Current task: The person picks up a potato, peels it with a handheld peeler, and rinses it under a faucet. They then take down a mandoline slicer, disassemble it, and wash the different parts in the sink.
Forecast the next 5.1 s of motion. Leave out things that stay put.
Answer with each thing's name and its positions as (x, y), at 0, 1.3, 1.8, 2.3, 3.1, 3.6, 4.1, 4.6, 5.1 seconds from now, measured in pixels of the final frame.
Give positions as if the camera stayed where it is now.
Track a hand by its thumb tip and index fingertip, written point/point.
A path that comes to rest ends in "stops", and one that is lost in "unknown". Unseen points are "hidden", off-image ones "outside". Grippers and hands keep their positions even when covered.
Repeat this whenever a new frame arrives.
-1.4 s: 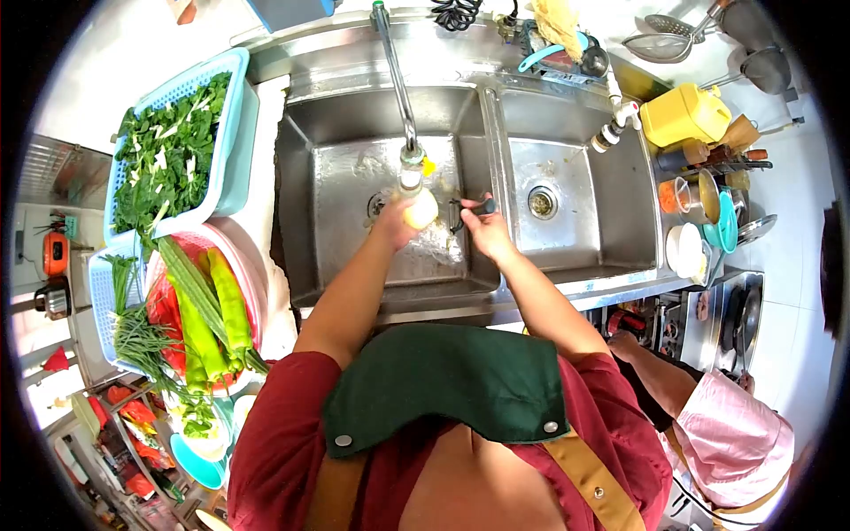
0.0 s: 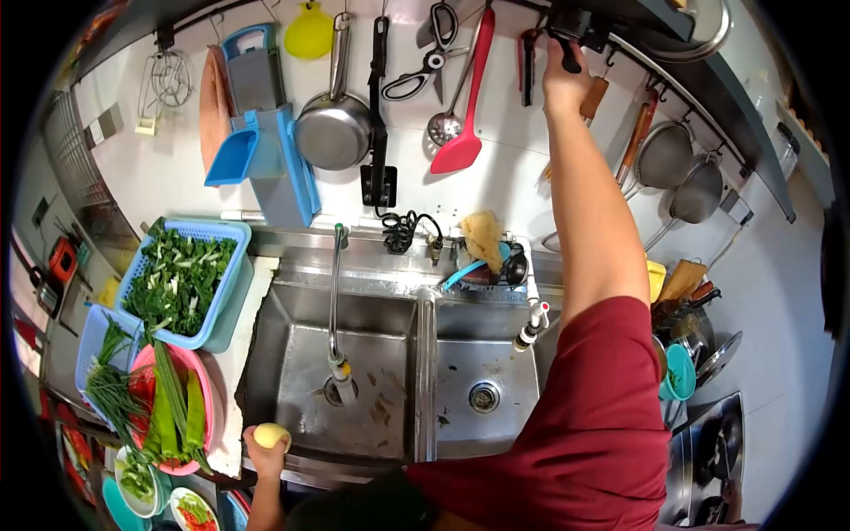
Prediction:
peeled potato: (272, 435) (259, 430) (260, 430) (261, 431) (260, 430) (260, 430) (259, 430) (260, 430) (257, 457)
round metal sink strainer: (337, 392) (337, 392) (337, 392) (337, 392) (337, 392) (337, 392) (337, 392) (337, 392) (287, 402)
potato peels: (381, 405) (381, 405) (381, 405) (370, 390) (352, 390) (335, 390) (335, 390) (335, 390) (289, 401)
left hand: (283, 439)/(257, 427) (272, 432)/(245, 422) (275, 433)/(246, 423) (275, 434)/(248, 424) (275, 434)/(248, 424) (272, 434)/(246, 425) (272, 433)/(246, 422) (272, 433)/(247, 425) (272, 461)/(240, 451)
right hand: (553, 43)/(567, 42) (384, 385)/(388, 377) (354, 390)/(354, 371) (343, 379)/(333, 365) (321, 408)/(309, 393) (397, 444)/(398, 441) (348, 413)/(347, 402) (339, 402)/(338, 396) (302, 411)/(298, 413)

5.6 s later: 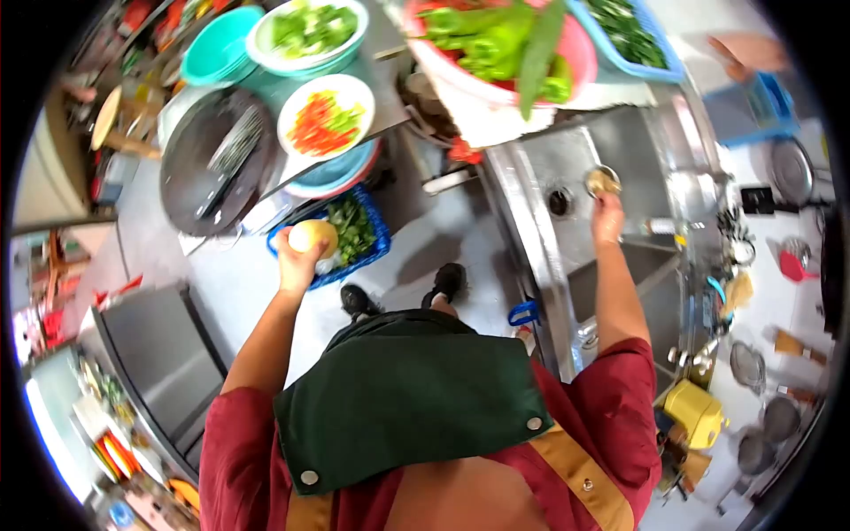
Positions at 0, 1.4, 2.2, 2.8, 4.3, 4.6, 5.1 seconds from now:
peeled potato: (313, 238) (309, 234) (294, 212) (233, 154) (194, 158) stops
round metal sink strainer: (602, 182) (360, 227) (557, 201) stops
potato peels: (602, 183) (340, 225) (340, 225) (340, 225) (340, 225) (340, 225) hidden
swivel faucet with white nozzle: (687, 227) (687, 227) (687, 227) (687, 227) (687, 227) (687, 227) (736, 238)
empty teal plastic bowl: (222, 45) (222, 45) (222, 45) (222, 45) (224, 42) (215, 41) (210, 90)
left hand: (326, 241)/(298, 230) (305, 230)/(310, 225) (302, 200)/(294, 190) (228, 144)/(206, 152) (227, 61)/(232, 74) (205, 82)/(206, 80) (179, 134)/(180, 141)
right hand: (599, 198)/(598, 194) (363, 226)/(366, 227) (537, 210)/(541, 197) (705, 269)/(703, 267) (593, 294)/(597, 282) (587, 304)/(589, 294) (733, 234)/(740, 227)

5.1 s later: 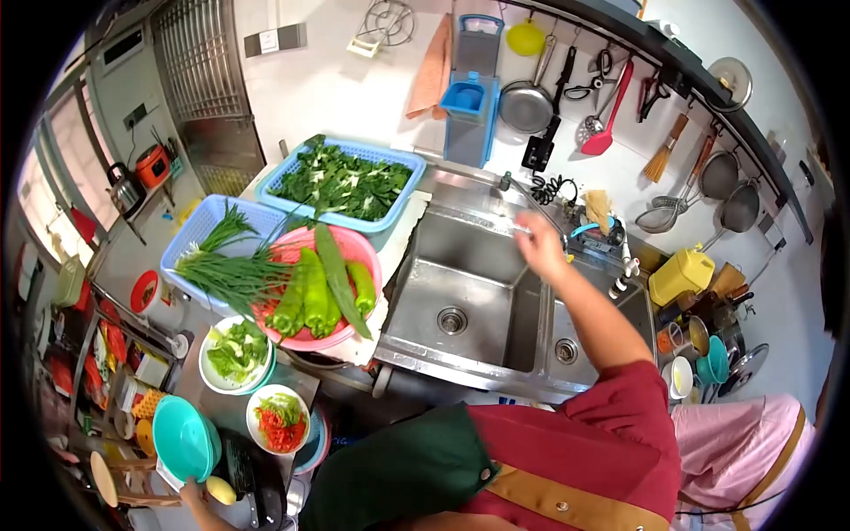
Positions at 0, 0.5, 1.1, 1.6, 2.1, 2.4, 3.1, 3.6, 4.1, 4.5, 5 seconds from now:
swivel faucet with white nozzle: (538, 212) hidden hidden (563, 239) stops
empty teal plastic bowl: (183, 438) (200, 434) stops
blue and gray mandoline blade frame with handle: (475, 66) (479, 61) (482, 80) (505, 204) (496, 207) (479, 221) (488, 227) (447, 183) (430, 227) (430, 236) (441, 252)
mandoline base with blue feed chute: (465, 109) (457, 110) (436, 145) (472, 268) (456, 268) (439, 288) (441, 287) (431, 305) (430, 313) (435, 309) (442, 307)
left hand: (189, 478)/(193, 484) (181, 487)/(168, 483) (406, 149)/(385, 134) (499, 179)/(496, 181) (497, 182)/(492, 176) (483, 203)/(476, 197) (494, 212)/(486, 203) (486, 149)/(479, 148) (463, 194)/(453, 183) (457, 211)/(444, 197) (446, 244)/(442, 227)
right hand: (519, 234)/(519, 223) (492, 61)/(499, 63) (461, 92)/(475, 87) (495, 261)/(498, 257) (452, 282)/(469, 254) (440, 304)/(450, 272) (437, 323)/(436, 302) (442, 335)/(446, 332) (431, 338)/(433, 336) (442, 333)/(442, 332) (447, 338)/(449, 335)

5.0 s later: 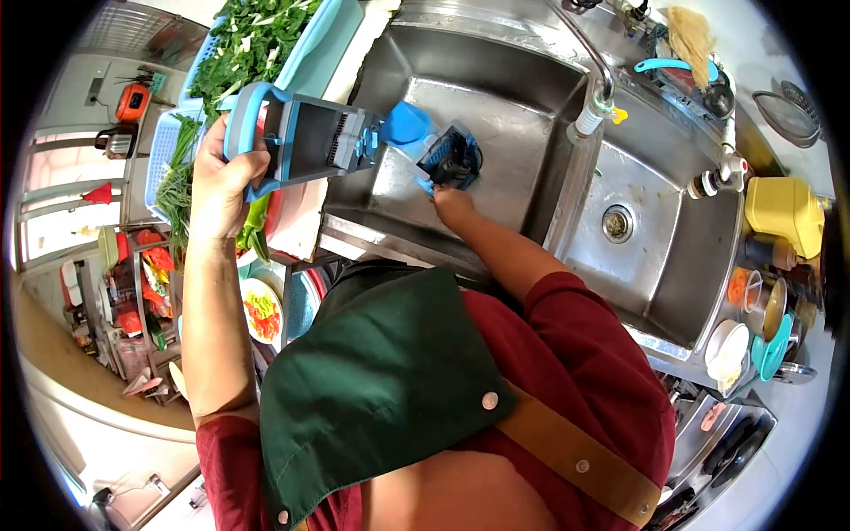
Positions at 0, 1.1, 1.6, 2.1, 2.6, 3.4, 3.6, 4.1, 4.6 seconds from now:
blue and gray mandoline blade frame with handle: (305, 138) (312, 171) (295, 186) (295, 179) (320, 246) (509, 279) (569, 305) (532, 321) (525, 327)
mandoline base with blue feed chute: (436, 149) (447, 143) (416, 124) (406, 129) (415, 129) stops
long-handled steel ladle: hidden hidden hidden hidden hidden hidden hidden (789, 365) (793, 336)
left hand: (264, 155)/(259, 122) (264, 193)/(258, 151) (247, 225)/(233, 191) (250, 225)/(232, 196) (289, 275)/(271, 255) (525, 302)/(495, 291) (573, 326)/(548, 317) (512, 356)/(492, 354) (501, 363)/(478, 359)
right hand: (432, 199)/(437, 193) (411, 165)/(440, 162) (409, 168)/(418, 151) (399, 179)/(414, 157) (531, 291)/(540, 279) (742, 384)/(747, 385) (740, 384)/(750, 383) (795, 363)/(793, 365) (801, 349)/(801, 346)

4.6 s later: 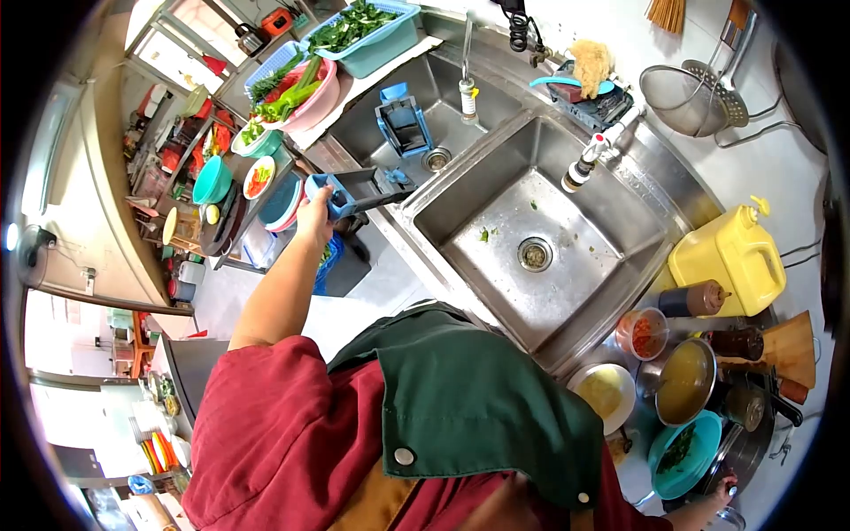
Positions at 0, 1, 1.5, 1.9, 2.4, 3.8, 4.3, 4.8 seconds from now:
blue and gray mandoline blade frame with handle: (359, 190) (340, 162) (299, 131) (294, 130) (292, 137) (300, 137) stops
long-handled steel ladle: (728, 458) (738, 513) (423, 515) (322, 151) (307, 105) (350, 100) (365, 93) (360, 102)
left hand: (329, 189)/(323, 190) (314, 162)/(312, 162) (290, 133)/(288, 130) (285, 134)/(286, 135) (280, 145)/(281, 147) (277, 149)/(279, 149) stops

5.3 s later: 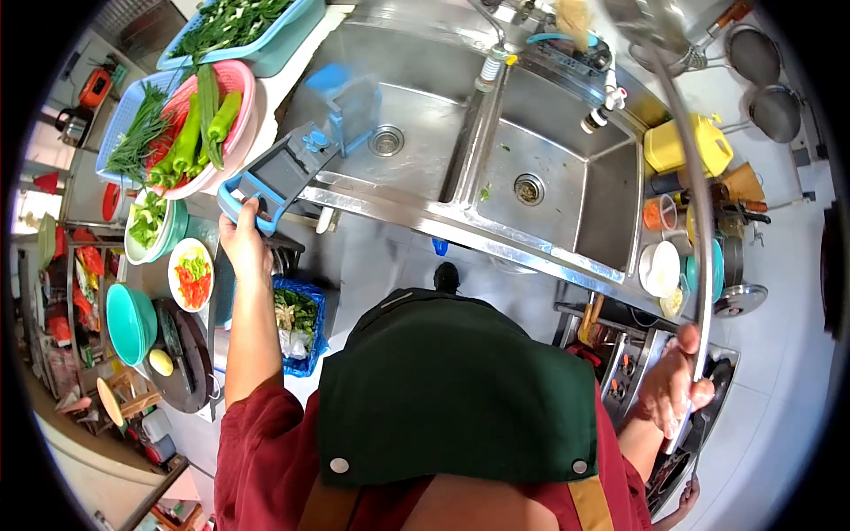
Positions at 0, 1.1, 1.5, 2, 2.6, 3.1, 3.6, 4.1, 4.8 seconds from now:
blue and gray mandoline blade frame with handle: (282, 173) (410, 175) (452, 169) (458, 158) (427, 167) (406, 155) (397, 155) (399, 153) (401, 48)
long-handled steel ladle: (688, 139) (726, 297) (738, 289) (771, 274) (717, 141) (508, 168) (773, 270) (720, 294) (690, 312)
left hand: (251, 200)/(246, 199) (366, 248)/(359, 245) (435, 218)/(403, 197) (460, 228)/(463, 196) (422, 179)/(405, 176) (398, 153)/(387, 153) (391, 169)/(376, 159) (393, 171)/(362, 164) (400, 26)/(378, 24)
right hand: (698, 393)/(694, 345) (717, 306)/(717, 311) (722, 307)/(719, 306) (751, 337)/(751, 319) (744, 328)/(730, 287) (597, 285)/(585, 248) (720, 315)/(737, 314) (702, 323)/(705, 319) (678, 333)/(682, 330)

